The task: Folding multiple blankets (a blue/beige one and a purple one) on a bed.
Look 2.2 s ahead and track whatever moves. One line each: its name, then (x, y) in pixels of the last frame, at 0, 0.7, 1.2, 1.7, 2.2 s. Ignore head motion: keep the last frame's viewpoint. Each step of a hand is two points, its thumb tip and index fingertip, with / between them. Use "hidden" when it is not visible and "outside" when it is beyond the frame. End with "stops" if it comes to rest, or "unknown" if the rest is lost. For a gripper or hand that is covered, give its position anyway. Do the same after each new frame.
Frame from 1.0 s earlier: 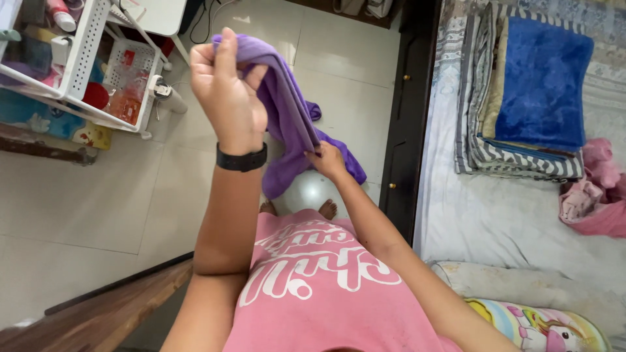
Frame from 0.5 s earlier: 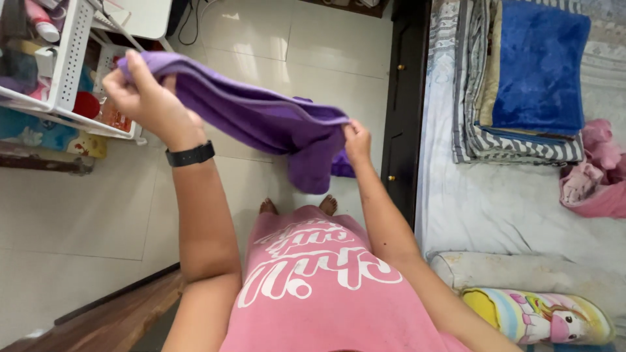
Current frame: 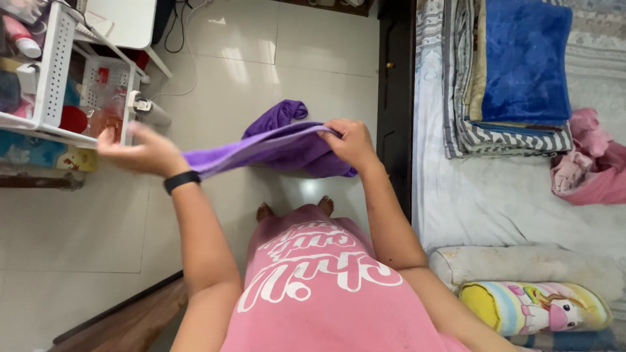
purple blanket: (289, 145) (290, 166) (298, 163) (295, 145) (269, 137)
left hand: (117, 136)/(103, 141) (294, 141)/(294, 133) (297, 134)/(301, 124) (266, 110)/(276, 102) (182, 76)/(185, 71)
right hand: (321, 131)/(323, 125) (299, 139)/(298, 133) (310, 138)/(308, 130) (305, 168)/(315, 160) (329, 181)/(345, 168)

